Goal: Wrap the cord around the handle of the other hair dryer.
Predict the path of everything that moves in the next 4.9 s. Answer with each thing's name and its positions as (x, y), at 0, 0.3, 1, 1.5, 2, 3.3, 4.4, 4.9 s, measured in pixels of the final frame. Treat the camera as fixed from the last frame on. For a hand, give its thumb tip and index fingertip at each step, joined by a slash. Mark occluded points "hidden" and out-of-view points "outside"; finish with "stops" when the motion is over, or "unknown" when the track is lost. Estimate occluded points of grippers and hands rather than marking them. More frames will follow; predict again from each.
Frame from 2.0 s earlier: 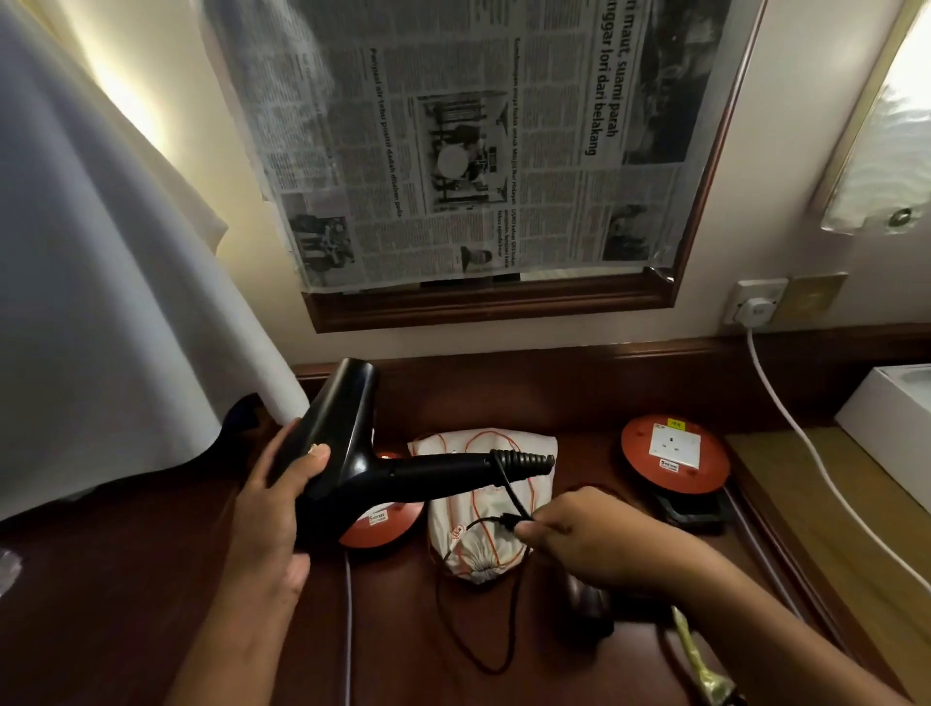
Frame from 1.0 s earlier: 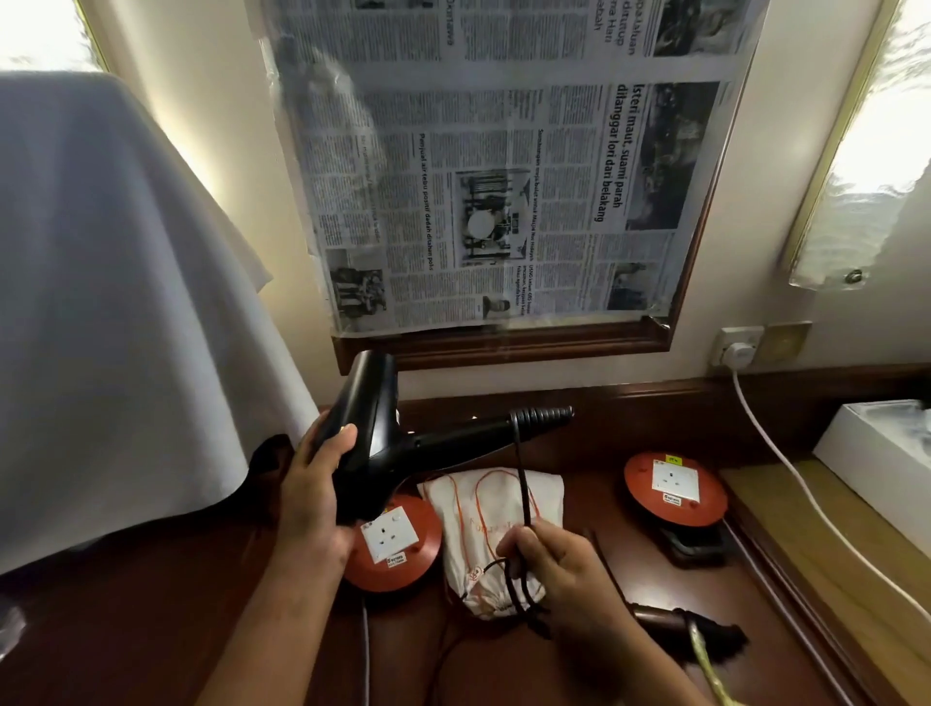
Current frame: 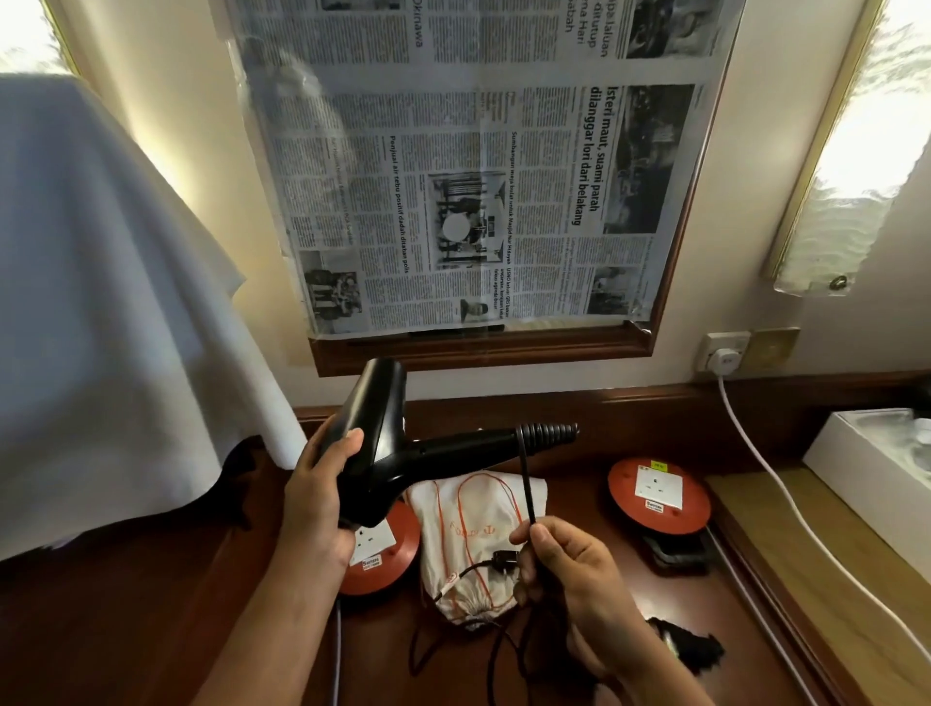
black hair dryer with cord: (390, 454) (411, 468) (405, 499) (425, 513) (408, 484) (375, 461) (362, 431) (378, 444)
left hand: (363, 434)/(352, 410) (386, 444)/(381, 420) (374, 477)/(385, 449) (411, 510)/(397, 441) (397, 463)/(371, 419) (359, 444)/(333, 416) (331, 410)/(326, 390) (345, 418)/(344, 398)
right hand: (530, 530)/(509, 545) (541, 517)/(541, 552) (564, 488)/(571, 507) (553, 464)/(558, 464) (541, 470)/(552, 474) (469, 545)/(470, 576) (479, 511)/(457, 513) (497, 514)/(496, 534)

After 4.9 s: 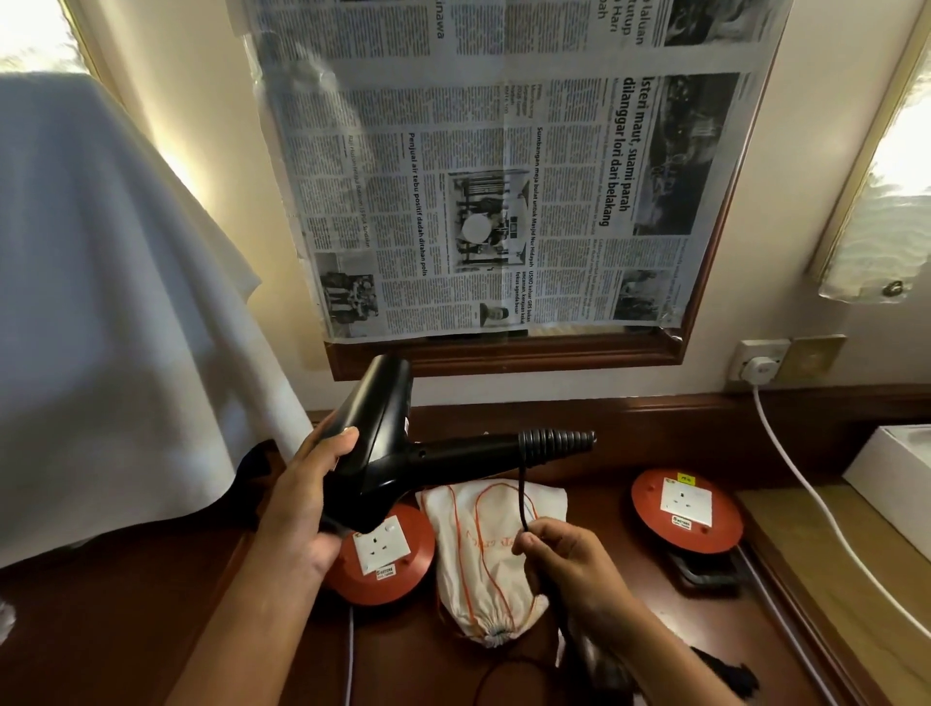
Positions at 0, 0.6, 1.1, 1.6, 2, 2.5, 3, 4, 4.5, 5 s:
black hair dryer with cord: (393, 459) (398, 488) (418, 517) (411, 513) (402, 507) (403, 481) (370, 482) (361, 480) (378, 486) (394, 523)
left hand: (358, 431)/(358, 410) (373, 467)/(389, 445) (406, 508)/(414, 446) (397, 501)/(397, 435) (380, 489)/(379, 426) (394, 464)/(369, 408) (352, 464)/(318, 432) (337, 456)/(324, 433) (345, 457)/(344, 441) (365, 500)/(393, 511)
right hand: (518, 536)/(516, 557) (568, 495)/(558, 503) (560, 491)/(579, 503) (575, 504)/(564, 511) (565, 516)/(561, 521) (553, 507)/(547, 519) (523, 565)/(514, 574) (522, 561)/(480, 575) (506, 585)/(503, 601) (529, 529)/(531, 565)

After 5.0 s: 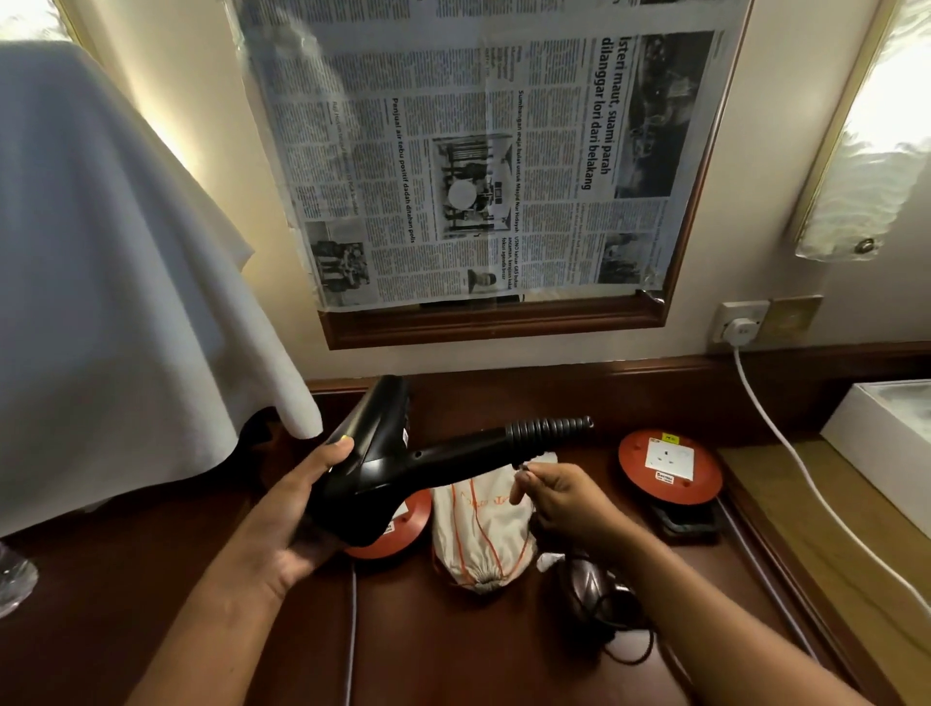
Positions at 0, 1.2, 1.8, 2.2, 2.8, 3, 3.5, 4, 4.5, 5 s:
black hair dryer with cord: (387, 466) (397, 477) (400, 446) (439, 421) (490, 387) (505, 386) (510, 410) (503, 415) (496, 405) (495, 406)
left hand: (359, 442)/(386, 453) (390, 465)/(385, 419) (386, 432)/(363, 401) (425, 409)/(405, 382) (485, 373)/(452, 354) (496, 373)/(474, 355) (492, 392)/(493, 390) (489, 395)/(496, 405) (482, 384)/(485, 391) (493, 381)/(484, 385)
right hand: (513, 472)/(515, 503) (515, 424)/(526, 438) (527, 435)/(528, 444) (568, 450)/(558, 458) (603, 406)/(589, 425) (613, 406)/(604, 424) (597, 421)/(593, 445) (595, 424)/(589, 440) (590, 420)/(589, 434) (593, 406)/(596, 414)

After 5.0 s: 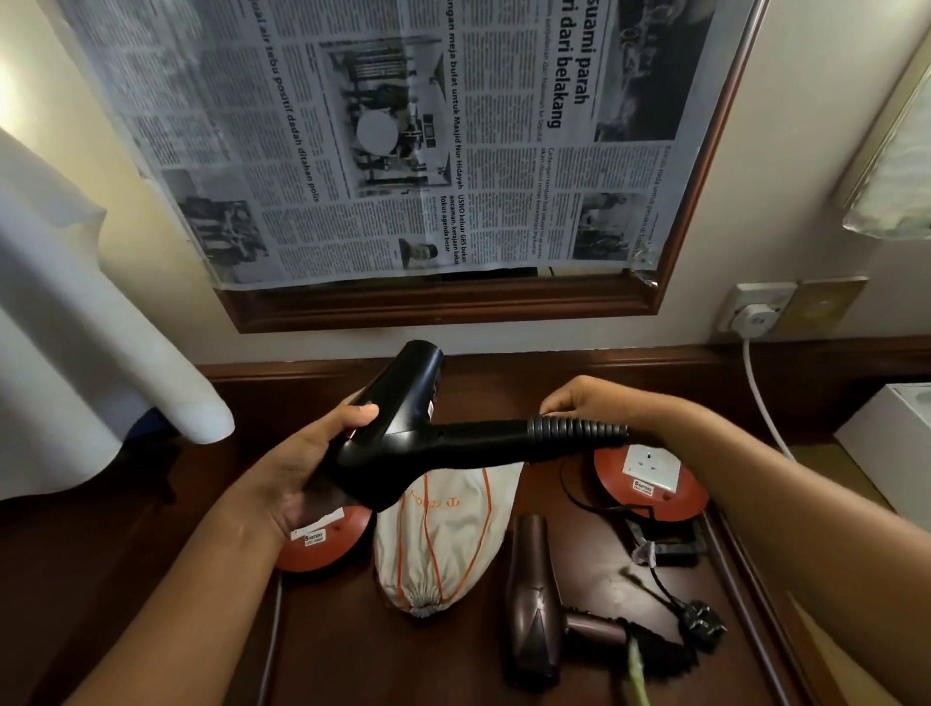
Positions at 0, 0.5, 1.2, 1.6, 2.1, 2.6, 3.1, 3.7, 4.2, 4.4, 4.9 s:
black hair dryer with cord: (407, 437) (410, 465) (398, 448) (402, 445) (399, 439) (403, 433) (400, 430) (406, 444) (408, 447) (408, 446) (403, 429)
left hand: (387, 418)/(400, 404) (405, 432)/(398, 416) (396, 423)/(381, 401) (398, 423)/(373, 398) (391, 417)/(376, 403) (393, 408)/(390, 401) (388, 404)/(385, 395) (395, 416)/(386, 398) (403, 417)/(384, 398) (405, 413)/(380, 395) (402, 403)/(360, 378)
right hand: (543, 433)/(545, 445) (522, 429)/(521, 442) (522, 436)/(524, 462) (524, 477)/(514, 499) (520, 471)/(513, 504) (521, 461)/(525, 501) (519, 457)/(524, 471) (529, 425)/(540, 441) (529, 406)/(530, 412) (523, 411)/(523, 410) (532, 440)/(526, 438)

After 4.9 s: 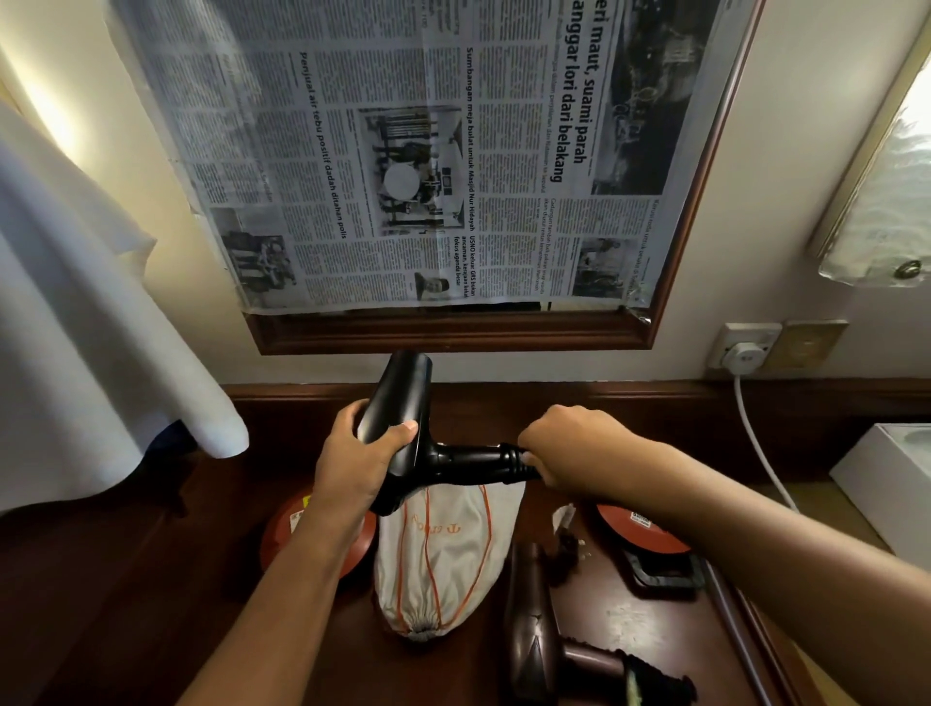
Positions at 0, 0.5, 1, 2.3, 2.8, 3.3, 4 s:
black hair dryer with cord: (413, 445) (411, 425) (404, 424) (404, 418) (414, 436) (428, 454) (428, 435)
left hand: (413, 420)/(375, 397) (420, 408)/(364, 385) (394, 407)/(364, 395) (385, 389)/(388, 384) (400, 403)/(410, 404) (426, 434)/(412, 396) (433, 411)/(409, 376)
right hand: (532, 459)/(527, 458) (518, 455)/(516, 490) (507, 453)/(503, 480) (534, 481)/(524, 463) (523, 448)/(512, 457) (523, 435)/(552, 414) (538, 392)/(548, 376)

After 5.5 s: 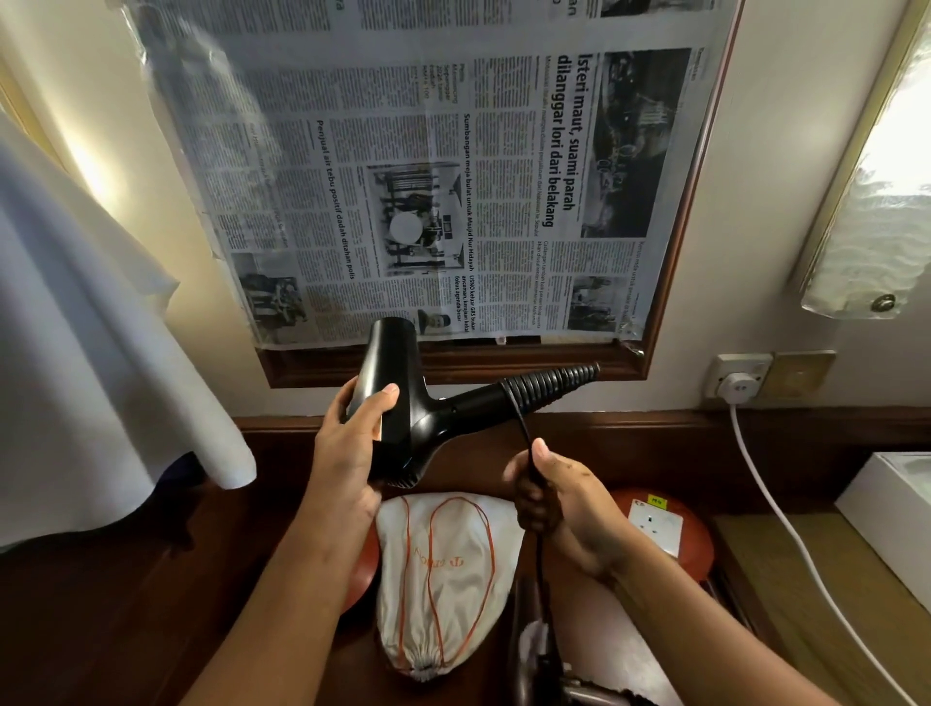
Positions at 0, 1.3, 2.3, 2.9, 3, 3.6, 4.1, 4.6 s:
black hair dryer with cord: (413, 413) (398, 432) (438, 488) (431, 457) (429, 453) (396, 426) (394, 426) (399, 432)
left hand: (396, 390)/(376, 374) (375, 397)/(388, 397) (437, 466)/(426, 419) (434, 429)/(410, 392) (433, 426)/(404, 388) (402, 406)/(354, 373) (385, 406)/(356, 380) (381, 406)/(369, 393)
right hand: (533, 438)/(503, 482) (527, 451)/(522, 471) (535, 433)/(539, 426) (532, 449)/(532, 432) (540, 458)/(531, 445) (507, 464)/(510, 470) (514, 461)/(483, 489) (499, 474)/(496, 517)

